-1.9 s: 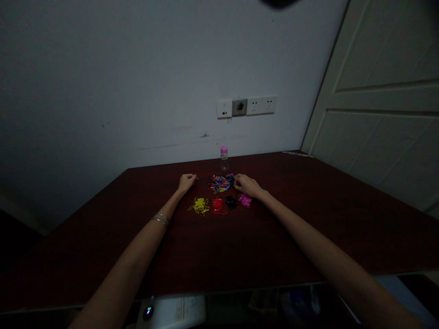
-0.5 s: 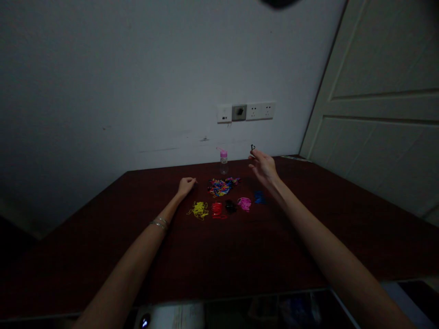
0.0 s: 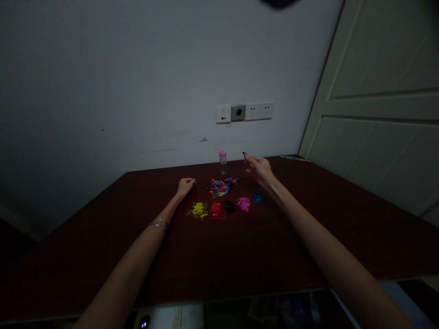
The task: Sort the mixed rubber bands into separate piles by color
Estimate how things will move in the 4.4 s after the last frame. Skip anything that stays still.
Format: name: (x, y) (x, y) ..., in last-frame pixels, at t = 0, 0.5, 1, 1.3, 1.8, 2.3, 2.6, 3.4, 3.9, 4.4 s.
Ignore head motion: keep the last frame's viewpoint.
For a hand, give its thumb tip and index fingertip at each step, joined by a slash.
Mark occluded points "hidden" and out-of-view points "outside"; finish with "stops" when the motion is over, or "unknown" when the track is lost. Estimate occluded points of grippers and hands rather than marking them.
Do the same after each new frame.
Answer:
black rubber band: (245, 154) (231, 197) (230, 204) hidden hidden hidden hidden hidden hidden hidden
black rubber band: hidden hidden hidden hidden hidden hidden (207, 186) (207, 186) (209, 166) (219, 184)
left hand: (195, 179)/(196, 184) (194, 179)/(196, 184) (194, 180)/(196, 184) (193, 180)/(195, 183) (192, 179)/(194, 183) (197, 184)/(198, 186) (204, 188)/(205, 187) (207, 186)/(206, 187) (209, 167)/(208, 169) (217, 183)/(217, 184)
right hand: (245, 157)/(245, 159) (232, 196)/(233, 197) (232, 202)/(232, 204) (236, 193)/(236, 195) (263, 178)/(262, 179) (265, 181)/(263, 181) stops

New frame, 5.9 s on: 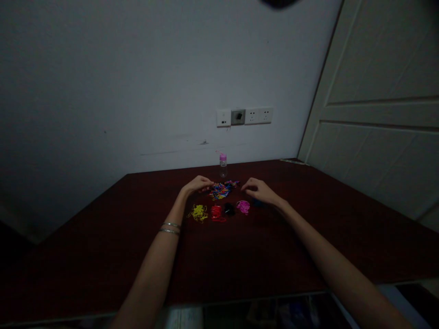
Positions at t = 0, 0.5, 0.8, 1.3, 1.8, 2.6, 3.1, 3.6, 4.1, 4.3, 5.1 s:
pink rubber band: hidden hidden hidden hidden hidden (234, 184) (236, 184) (234, 169) (232, 162) (234, 165) (244, 205)
left hand: (215, 184)/(213, 188) (191, 174)/(194, 180) (189, 176)/(192, 181) (190, 177)/(193, 182) (194, 179)/(196, 185) (198, 182)/(199, 189) stops
right hand: (247, 191)/(243, 191) (232, 214)/(223, 214) (232, 213)/(226, 216) (243, 193)/(238, 197) (247, 190)/(240, 190) (237, 188)/(236, 187) (239, 187)/(238, 188) (237, 167)/(236, 169) (236, 159)/(235, 162) (236, 163)/(236, 166) (248, 205)/(246, 206)

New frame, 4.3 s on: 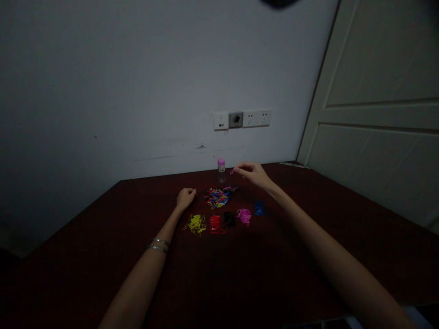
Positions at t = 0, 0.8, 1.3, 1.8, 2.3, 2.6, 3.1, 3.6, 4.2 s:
pink rubber band: (232, 172) (243, 213) hidden hidden hidden hidden hidden hidden hidden
pink rubber band: hidden hidden hidden (205, 197) (206, 197) (206, 193) (192, 162) (217, 174) (242, 213)
left hand: (195, 190)/(195, 196) (195, 190)/(195, 197) (197, 190)/(197, 196) (202, 198)/(202, 196) (204, 197)/(204, 197) (202, 193)/(203, 194) (195, 164)/(192, 168) (214, 176)/(213, 178) (241, 212)/(242, 213)
right hand: (234, 170)/(234, 173) (248, 214)/(245, 215) (253, 197)/(251, 196) (265, 193)/(262, 192) (264, 194)/(262, 195) stops

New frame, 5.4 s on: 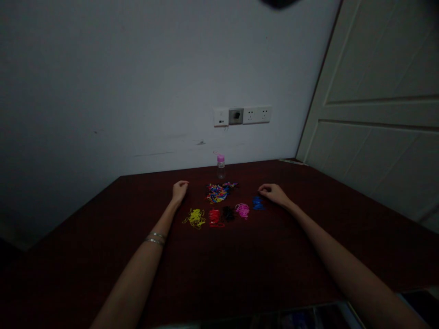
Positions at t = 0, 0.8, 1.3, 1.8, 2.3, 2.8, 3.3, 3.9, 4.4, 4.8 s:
dark rubber band: hidden hidden (238, 185) (234, 179) (231, 155) (231, 185) (231, 214) hidden hidden hidden
left hand: (187, 185)/(189, 183) (188, 187)/(190, 185) (189, 188)/(191, 186) (189, 188)/(191, 186) (189, 188)/(191, 186) (189, 188)/(191, 187) (189, 188)/(191, 187) (190, 188)/(192, 187) (199, 193)/(200, 193) (203, 200)/(202, 200)
right hand: (261, 192)/(259, 192) (241, 187)/(241, 186) (240, 187)/(240, 188) (237, 176)/(236, 178) (233, 158)/(233, 159) (234, 181)/(235, 183) (235, 216)/(234, 217) (242, 198)/(242, 200) (268, 185)/(266, 187) (268, 187)/(265, 188)

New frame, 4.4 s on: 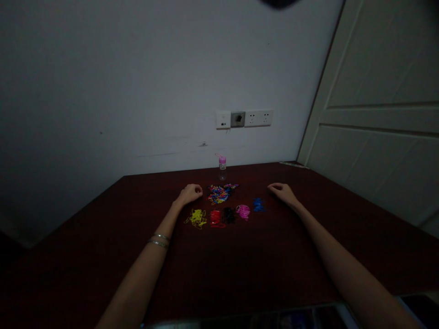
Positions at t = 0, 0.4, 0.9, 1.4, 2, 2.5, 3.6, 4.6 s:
red rubber band: hidden (207, 202) (207, 199) (206, 176) (208, 167) (213, 207) hidden hidden
left hand: (200, 194)/(202, 194) (204, 201)/(204, 201) (203, 198)/(205, 200) (206, 177)/(205, 180) (209, 171)/(206, 175) (207, 206)/(209, 207) (199, 190)/(201, 191) (191, 189)/(192, 190)
right hand: (269, 188)/(267, 189) (269, 189)/(266, 190) (268, 190)/(266, 191) (268, 190)/(265, 191) (268, 190)/(265, 191) (268, 190)/(265, 191) (267, 190)/(265, 191) (253, 194)/(250, 192)

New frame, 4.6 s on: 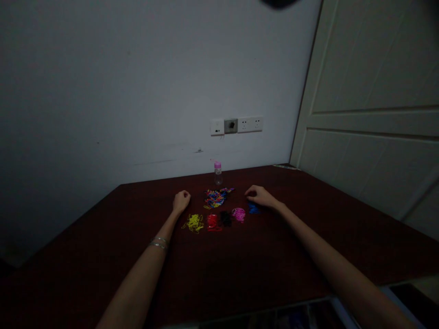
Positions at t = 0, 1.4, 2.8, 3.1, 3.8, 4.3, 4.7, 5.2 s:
black rubber band: hidden (230, 187) (226, 199) (226, 211) hidden hidden hidden hidden
left hand: (188, 195)/(189, 196) (189, 195)/(190, 197) (189, 195)/(191, 197) (189, 195)/(190, 197) (187, 194)/(189, 195) (187, 194)/(189, 194) (197, 197)/(199, 197) (202, 208)/(205, 206)
right hand: (249, 197)/(246, 195) (233, 186)/(231, 186) (229, 198)/(226, 198) (230, 210)/(226, 210) (241, 194)/(238, 194) (264, 188)/(262, 189) stops

